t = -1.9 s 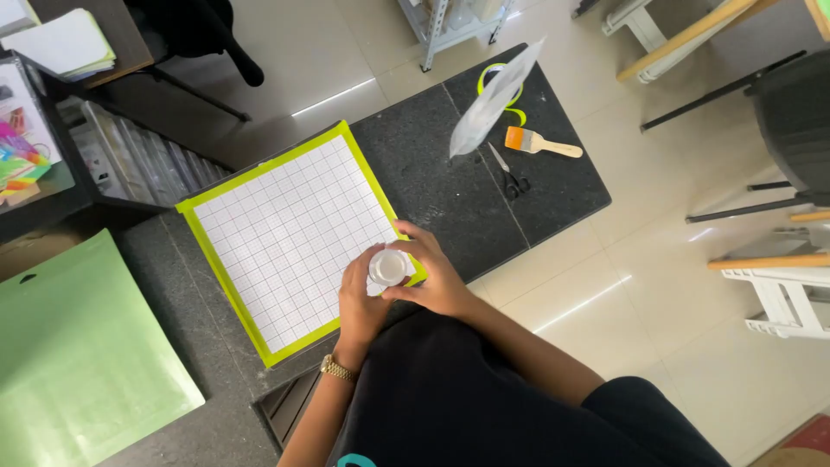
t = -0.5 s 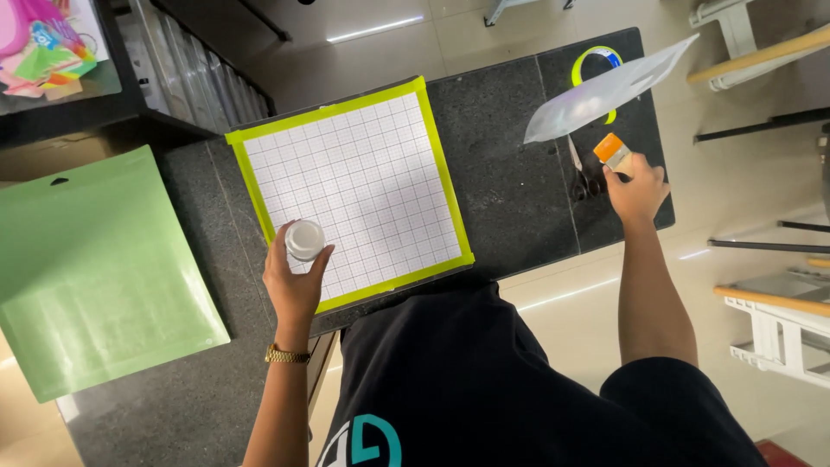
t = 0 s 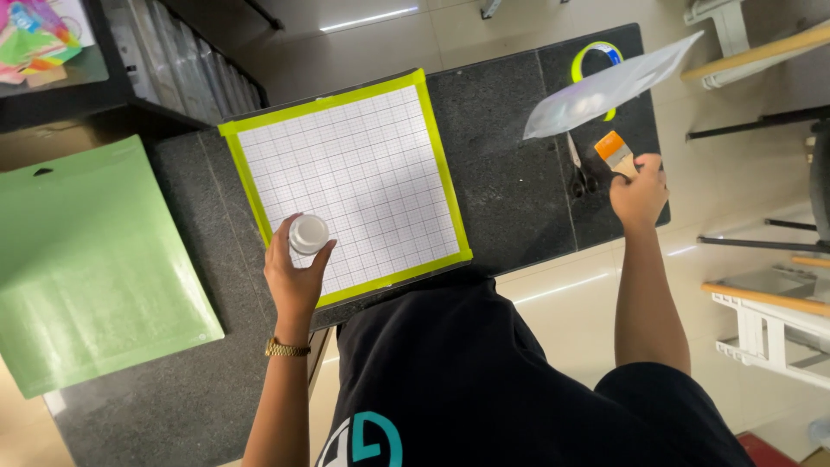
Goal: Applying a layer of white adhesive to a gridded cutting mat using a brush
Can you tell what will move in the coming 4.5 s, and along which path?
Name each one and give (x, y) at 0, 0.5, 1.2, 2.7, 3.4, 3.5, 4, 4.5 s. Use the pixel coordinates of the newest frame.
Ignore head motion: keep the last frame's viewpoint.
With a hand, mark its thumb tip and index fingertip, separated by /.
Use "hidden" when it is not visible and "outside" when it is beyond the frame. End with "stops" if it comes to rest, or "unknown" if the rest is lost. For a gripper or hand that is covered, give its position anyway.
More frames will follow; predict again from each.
small clear glue bottle: (307, 236) (302, 240) (314, 233) (308, 192) (312, 192) (312, 191) (299, 201) (291, 201)
flat brush with orange bristles and wooden handle: (624, 162) (650, 142) (619, 171) (565, 206) (562, 204) (562, 204) (558, 201) (486, 189)
left hand: (334, 243)/(295, 216) (328, 248)/(290, 221) (322, 241)/(296, 215) (292, 191)/(294, 173) (294, 191)/(298, 172) (294, 190)/(296, 171) (318, 226)/(287, 188) (316, 219)/(279, 192)
right hand: (623, 177)/(637, 163) (608, 150)/(621, 137) (609, 181)/(612, 177) (565, 222)/(562, 216) (563, 221)/(560, 216) (564, 221)/(560, 215) (559, 218)/(556, 213) (495, 207)/(499, 192)

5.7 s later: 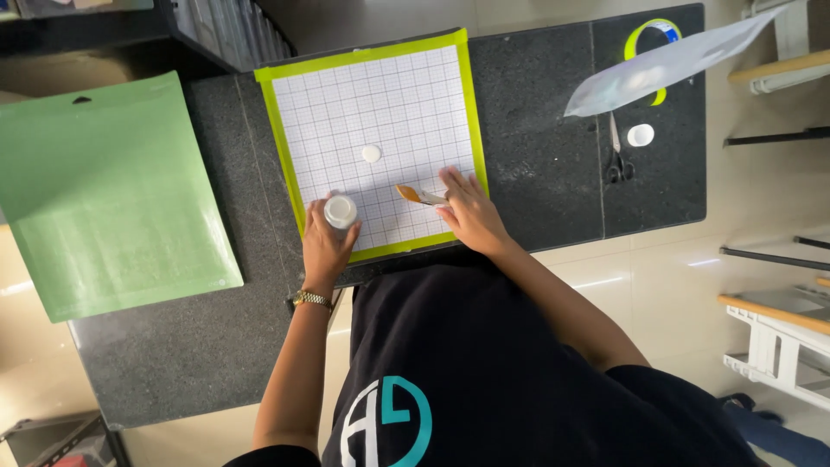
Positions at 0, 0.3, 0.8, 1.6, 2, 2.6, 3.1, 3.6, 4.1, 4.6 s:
small clear glue bottle: (340, 214) (335, 219) (373, 211) (571, 187) stops
flat brush with orange bristles and wooden handle: (427, 198) (444, 210) (558, 175) (611, 305) (459, 181) (421, 188) (420, 153) (415, 124) (382, 168) (414, 143)
white gridded cutting mat with yellow-green taped edges: (376, 147) (376, 147) (376, 147) (376, 147) (384, 150) (381, 153) (379, 166) stops
left hand: (364, 221)/(328, 200) (359, 224)/(325, 206) (392, 216)/(361, 190) (531, 217)/(533, 161) (378, 216)/(322, 155) (369, 219)/(327, 167) (340, 218)/(333, 199) (288, 180)/(273, 149) stops
right hand: (436, 205)/(446, 197) (445, 210)/(445, 191) (514, 194)/(537, 204) (575, 298)/(587, 317) (439, 228)/(467, 176) (411, 204)/(429, 176) (420, 177)/(437, 166) (422, 166)/(431, 148) (396, 168)/(397, 172) (432, 131)/(430, 141)

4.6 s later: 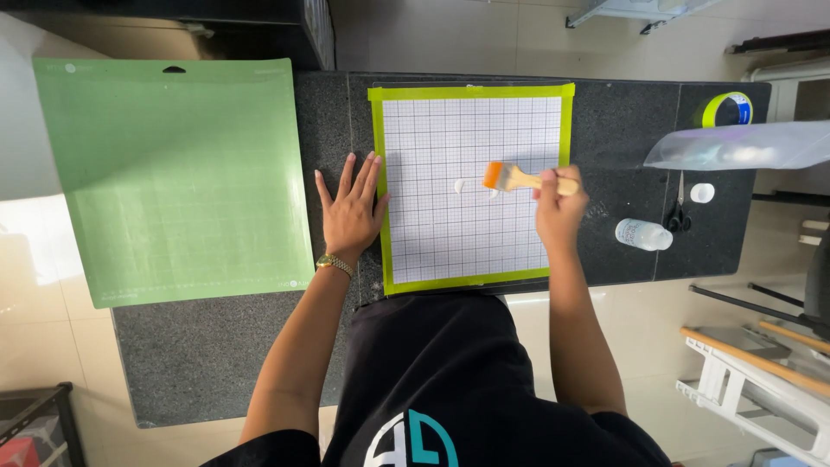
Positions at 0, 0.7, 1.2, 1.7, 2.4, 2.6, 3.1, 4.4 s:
flat brush with orange bristles and wooden handle: (525, 179) (425, 110) (421, 108) (415, 106) (547, 108) (590, 115) (481, 114) (430, 255)
right hand: (548, 171)/(543, 180) (441, 93)/(439, 107) (436, 92)/(435, 103) (427, 90)/(428, 104) (566, 94)/(568, 101) (612, 101)/(609, 112) (487, 100)/(496, 122) (434, 259)/(444, 276)

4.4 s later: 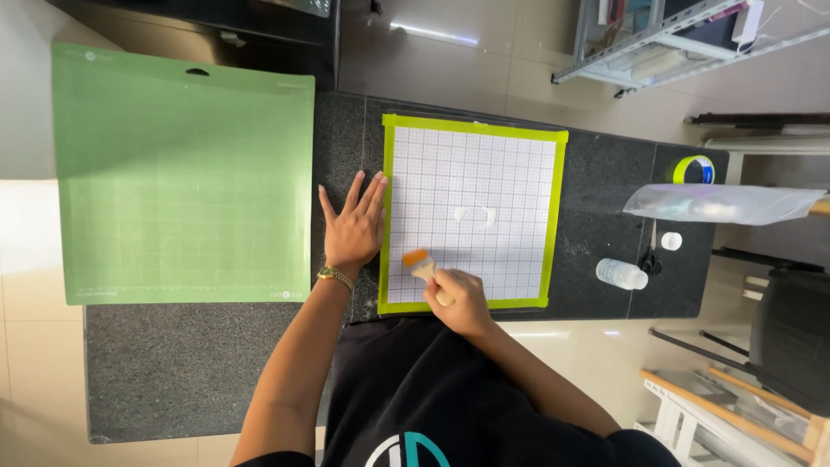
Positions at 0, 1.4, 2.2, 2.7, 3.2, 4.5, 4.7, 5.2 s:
flat brush with orange bristles and wooden handle: (428, 275) (456, 277) (496, 294) (510, 208) (462, 229) (548, 247) (557, 164) (530, 305)
right hand: (431, 279)/(440, 296) (466, 276)/(471, 291) (506, 299)/(508, 308) (519, 209)/(521, 207) (467, 231)/(467, 228) (557, 254)/(560, 267) (564, 162)/(565, 175) (541, 308)/(542, 321)

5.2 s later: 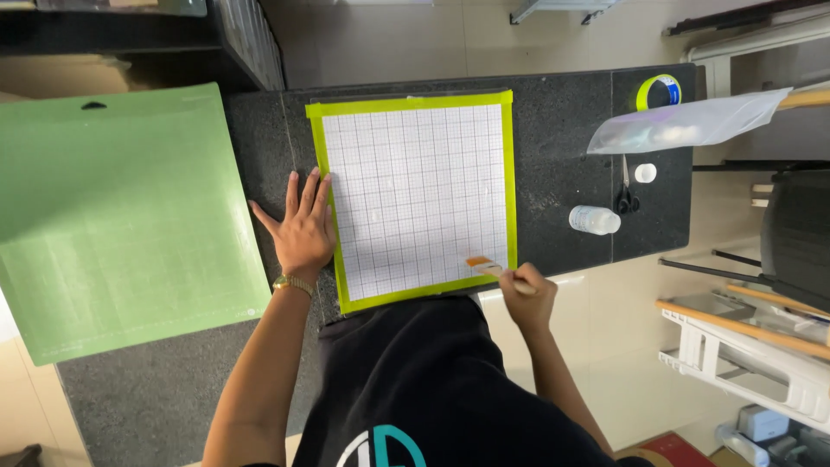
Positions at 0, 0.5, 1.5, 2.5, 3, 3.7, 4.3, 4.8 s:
flat brush with orange bristles and wooden handle: (498, 272) (502, 162) (543, 230) (449, 258) (436, 250) (418, 266) (377, 279) (507, 253)
white gridded cutting mat with yellow-green taped edges: (416, 201) (416, 201) (427, 179) (422, 173) stops
left hand: (324, 205)/(329, 177) (325, 205)/(329, 176) (338, 187)/(325, 159) (353, 278)/(342, 245) stops
right hand: (510, 273)/(512, 286) (504, 160)/(513, 175) (544, 224)/(542, 228) (452, 255)/(451, 261) (423, 249)/(426, 258) (417, 258)/(415, 267) (375, 271)/(380, 282) (513, 244)/(510, 253)

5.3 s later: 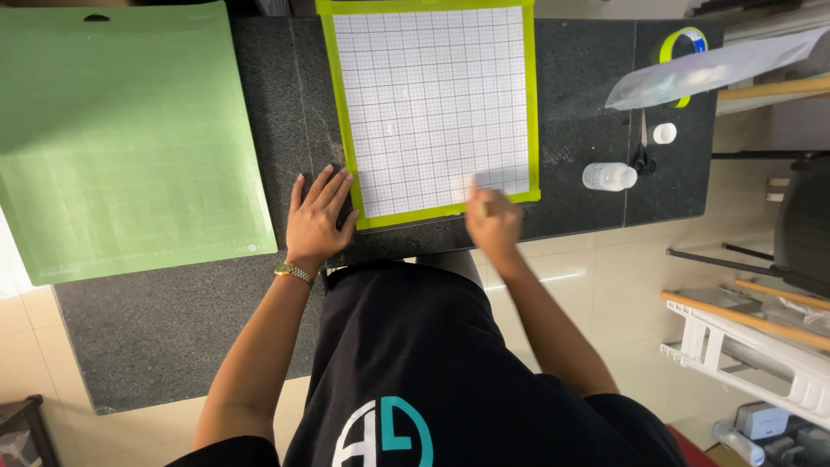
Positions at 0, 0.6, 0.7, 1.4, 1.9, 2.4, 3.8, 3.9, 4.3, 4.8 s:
flat brush with orange bristles and wooden handle: (477, 196) (410, 204) (398, 196) (361, 43) (389, 181) (371, 45) (403, 219) (405, 205) (541, 158) (412, 203)
right hand: (475, 190)/(476, 202) (394, 203)/(410, 204) (384, 196)/(403, 203) (355, 38)/(367, 58) (377, 176)/(391, 191) (358, 41)/(372, 50) (396, 221)/(409, 229) (396, 201)/(405, 217) (540, 150)/(535, 163) (406, 195)/(410, 206)

